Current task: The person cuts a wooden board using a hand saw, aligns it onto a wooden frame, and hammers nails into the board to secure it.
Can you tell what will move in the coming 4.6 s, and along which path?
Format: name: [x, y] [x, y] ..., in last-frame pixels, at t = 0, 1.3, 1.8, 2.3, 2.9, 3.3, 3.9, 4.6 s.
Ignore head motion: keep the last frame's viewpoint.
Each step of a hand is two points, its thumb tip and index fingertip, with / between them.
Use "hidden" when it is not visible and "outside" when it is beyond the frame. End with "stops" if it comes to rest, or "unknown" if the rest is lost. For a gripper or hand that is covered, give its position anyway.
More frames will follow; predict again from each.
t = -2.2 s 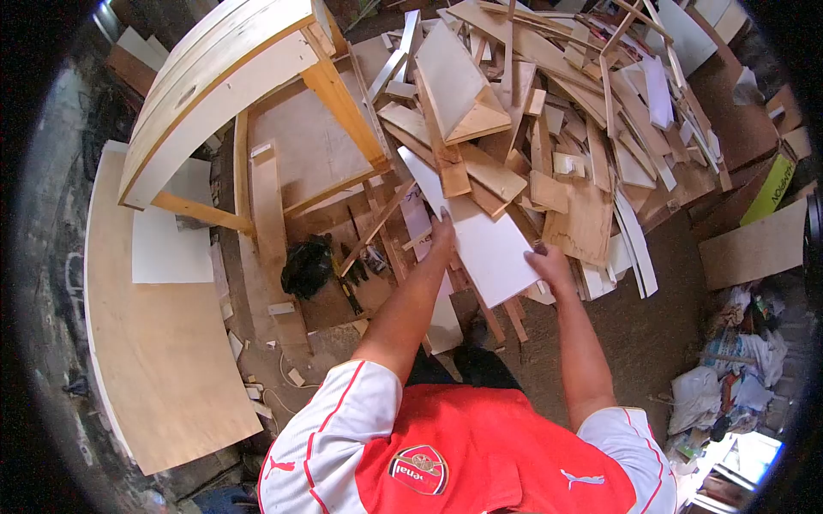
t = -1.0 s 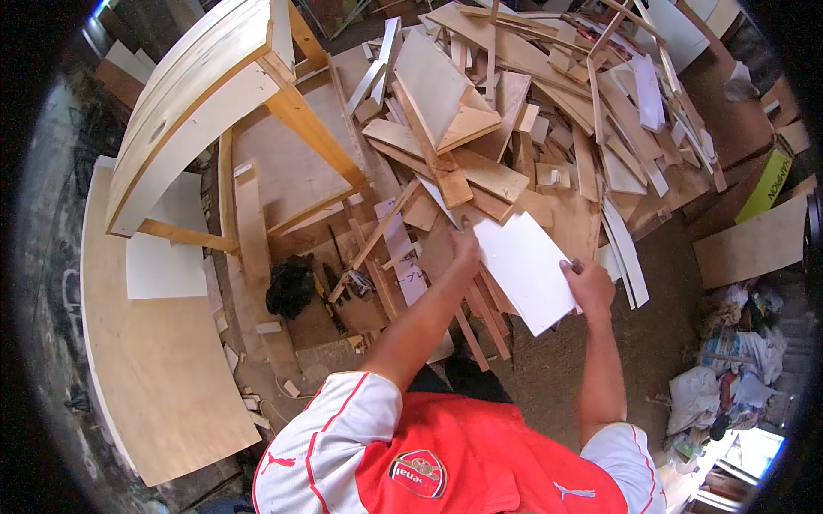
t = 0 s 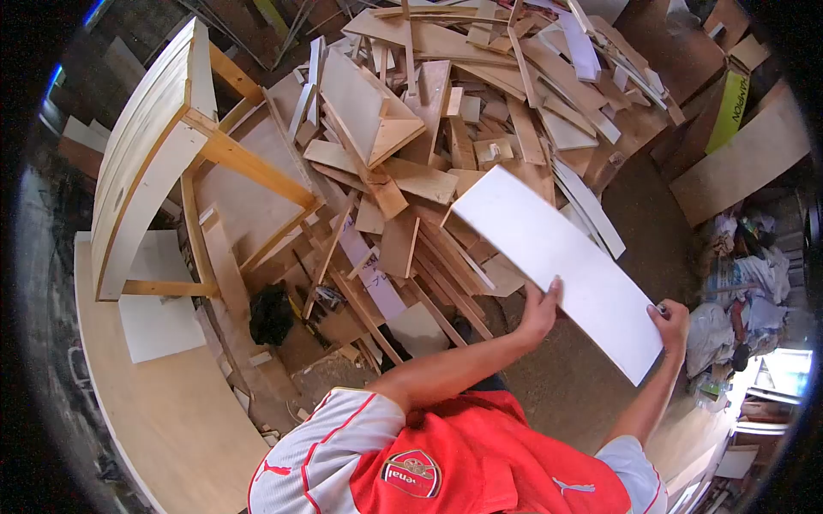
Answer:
white rectangular panel: [561, 266] [505, 147] stops
thin wooden stick: [333, 244] [338, 235] [345, 228] [332, 218] [366, 217] [392, 224] [387, 235] [375, 260]
orange-brown wooden plank: [369, 170] [369, 170] [367, 174] [385, 156] [426, 153] stops
small tape measure: [662, 310] [442, 189] [409, 198] [435, 172] [505, 158] [501, 173] [412, 254] [297, 349]
left hand: [556, 279]/[544, 268] [334, 268]/[319, 258] [339, 263]/[333, 264] [327, 248]/[321, 253] [364, 252]/[363, 253] [400, 251]/[400, 257] [389, 286]/[385, 285] [300, 357]/[301, 352]
right hand: [650, 310]/[660, 313] [423, 187]/[439, 181] [394, 203]/[407, 196] [423, 176]/[433, 170] [489, 160]/[495, 158] [486, 172]/[496, 167] [399, 257]/[404, 244] [293, 357]/[297, 346]

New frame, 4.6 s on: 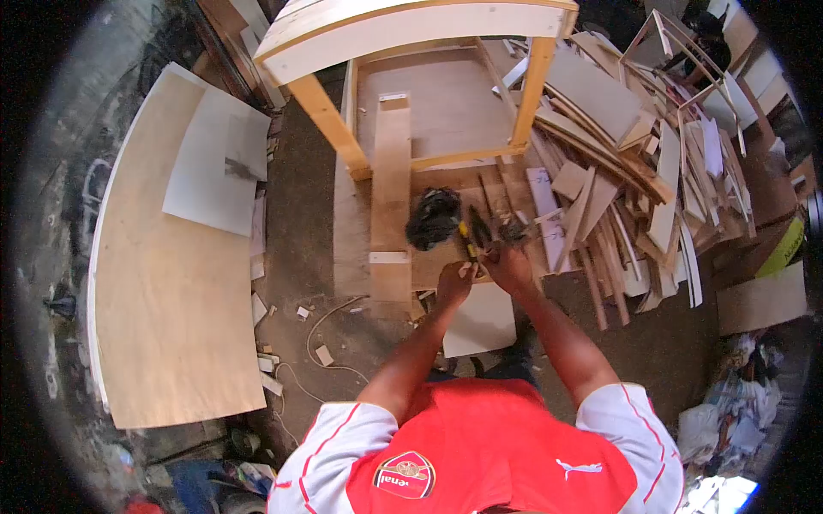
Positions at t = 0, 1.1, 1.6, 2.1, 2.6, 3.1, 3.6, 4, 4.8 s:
long plywood board with white cleats: [391, 199] [404, 200] [394, 195] [385, 193] [387, 193] [393, 196] [396, 199] [392, 198] [387, 182]
small tape measure: [491, 253] [412, 268] [402, 264] [386, 268] [388, 295] [405, 301] [409, 298] [407, 295] hidden
left hand: [474, 266]/[470, 262] [345, 271]/[344, 269] [339, 258]/[340, 259] [317, 238]/[319, 240] [313, 187]/[315, 181] [317, 111]/[316, 111] stops
right hand: [483, 259]/[490, 250] [406, 271]/[411, 254] [400, 270]/[405, 250] [375, 273]/[403, 255] [374, 294]/[400, 292] [390, 299]/[414, 297] [397, 297]/[417, 296] [399, 291]/[412, 299] [396, 262]/[409, 274]

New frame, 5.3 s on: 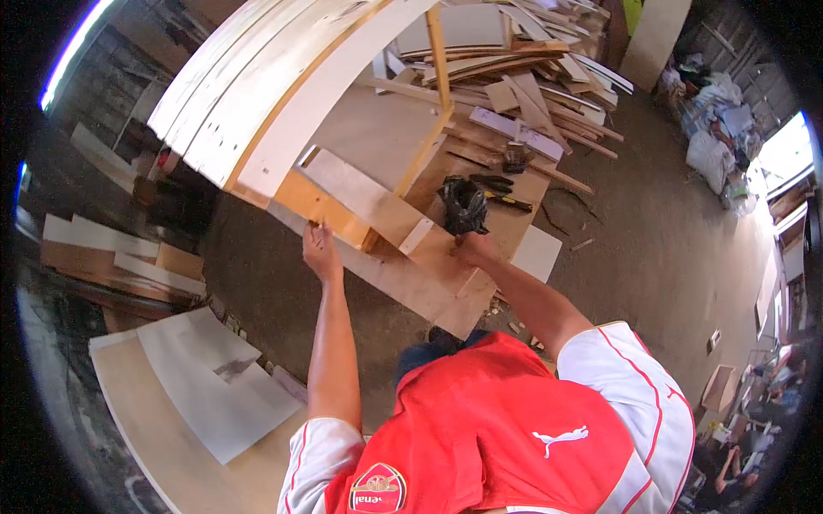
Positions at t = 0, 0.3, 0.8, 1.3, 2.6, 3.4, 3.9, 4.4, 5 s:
long plywood board with white cleats: [381, 211] [392, 213] [396, 232] [443, 292] [406, 349] [278, 346] [291, 333] [343, 298] [355, 281]
small tape measure: hidden hidden hidden [556, 375] [501, 390] [286, 325] [332, 317] [432, 243] [441, 189]
left hand: [327, 222]/[313, 216] [330, 233]/[317, 224] [363, 287]/[361, 277] [446, 283]/[435, 267] [373, 293]/[381, 320] [273, 320]/[289, 341] [277, 316]/[286, 328] [321, 293]/[315, 303] [340, 278]/[326, 295]
right hand: [450, 247]/[463, 248] [465, 252]/[473, 247] [506, 288]/[514, 285] [558, 374]/[570, 366] [523, 392]/[536, 421] [314, 337]/[273, 330] [348, 334]/[333, 314] [429, 252]/[440, 246] [436, 186]/[434, 202]

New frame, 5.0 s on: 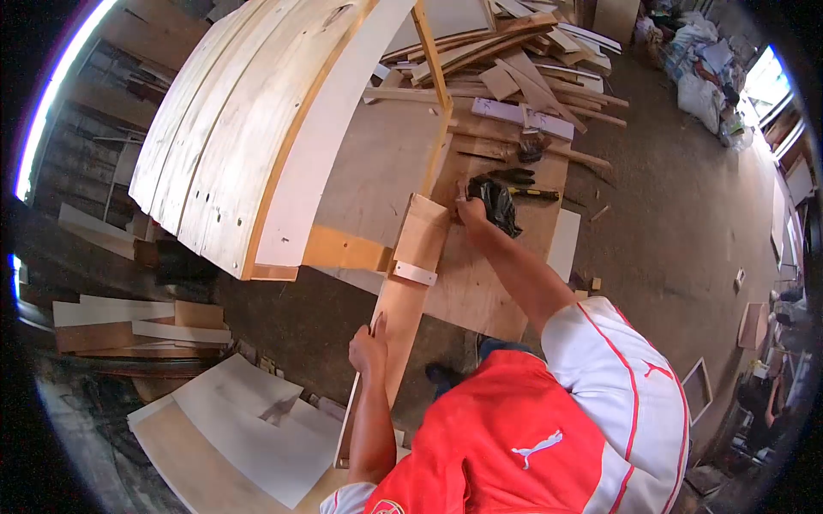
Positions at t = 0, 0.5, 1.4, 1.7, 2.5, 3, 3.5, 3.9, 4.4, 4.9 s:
long plywood board with white cleats: [400, 315] [411, 296] [412, 291] [398, 324] [315, 402] [282, 343] [295, 288] [292, 257] [263, 258] [256, 291]
black plastic bag: [494, 206] [494, 213] [489, 152] stops
hand saw with green handle: hidden hidden hidden hidden hidden hidden [310, 117] [310, 117] [356, 84] [317, 106]
left hand: [384, 317]/[372, 336] [394, 298]/[382, 320] [392, 293]/[382, 316] [376, 320]/[371, 335] [291, 402]/[300, 406] [255, 334]/[265, 343] [262, 268]/[269, 280] [259, 251]/[260, 260] [255, 249]/[256, 258] [244, 277]/[251, 292]
right hand: [455, 191]/[455, 207] [471, 194]/[488, 164] [473, 167]/[480, 161] [462, 210]/[461, 221] [341, 301]/[348, 305] [297, 230]/[301, 233] [326, 173]/[335, 167] [341, 158]/[345, 155] [409, 96]/[413, 99] [340, 101]/[347, 102]

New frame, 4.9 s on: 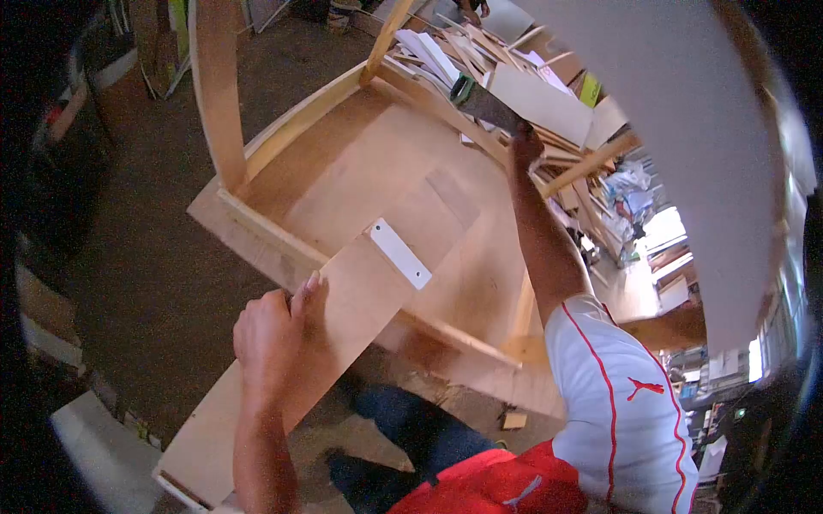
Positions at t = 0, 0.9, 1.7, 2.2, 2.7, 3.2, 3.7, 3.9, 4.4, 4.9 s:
long plywood board with white cleats: [328, 324] [459, 507] [674, 422] [633, 325] [554, 302] [536, 296] [539, 300] [550, 302] [547, 309] [542, 307]
hand saw with green handle: [489, 108] [698, 458] [721, 403] [727, 383] [694, 337] [611, 336] [607, 331] [599, 338] [633, 353] [646, 339]
left hand: [311, 284]/[291, 320] [436, 504]/outside [690, 402]/[669, 407] [651, 308]/[624, 305] [572, 288]/[546, 289] [558, 291]/[532, 285] [564, 302]/[545, 293] [573, 303]/[552, 294] [570, 308]/[551, 298] [576, 318]/[565, 308]
right hand: [517, 125]/[516, 130] [655, 435]/[653, 440] [677, 447]/[680, 443] [691, 400]/[693, 407] [657, 338]/[657, 335] [593, 295]/[591, 298] [563, 386]/[571, 371] [555, 398]/[564, 379] [594, 393]/[601, 388] [611, 380]/[611, 381]

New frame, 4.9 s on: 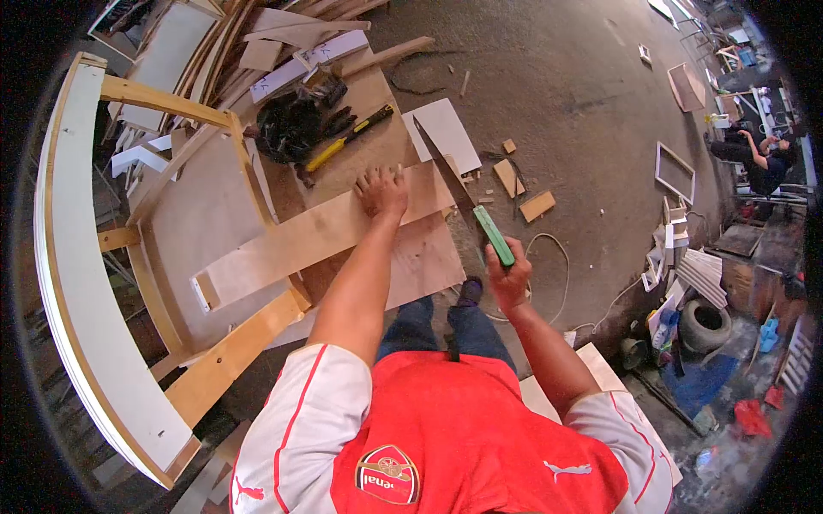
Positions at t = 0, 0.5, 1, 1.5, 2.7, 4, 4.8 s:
hand saw with green handle: [460, 193] [461, 191] [458, 191] [453, 178] [452, 181] [458, 176] [464, 194]
right hand: [490, 247]/[498, 240] [491, 249]/[499, 241] [488, 250]/[497, 238] [481, 234]/[490, 226] [477, 229]/[484, 237] [478, 217]/[483, 226] [484, 238]/[488, 244]

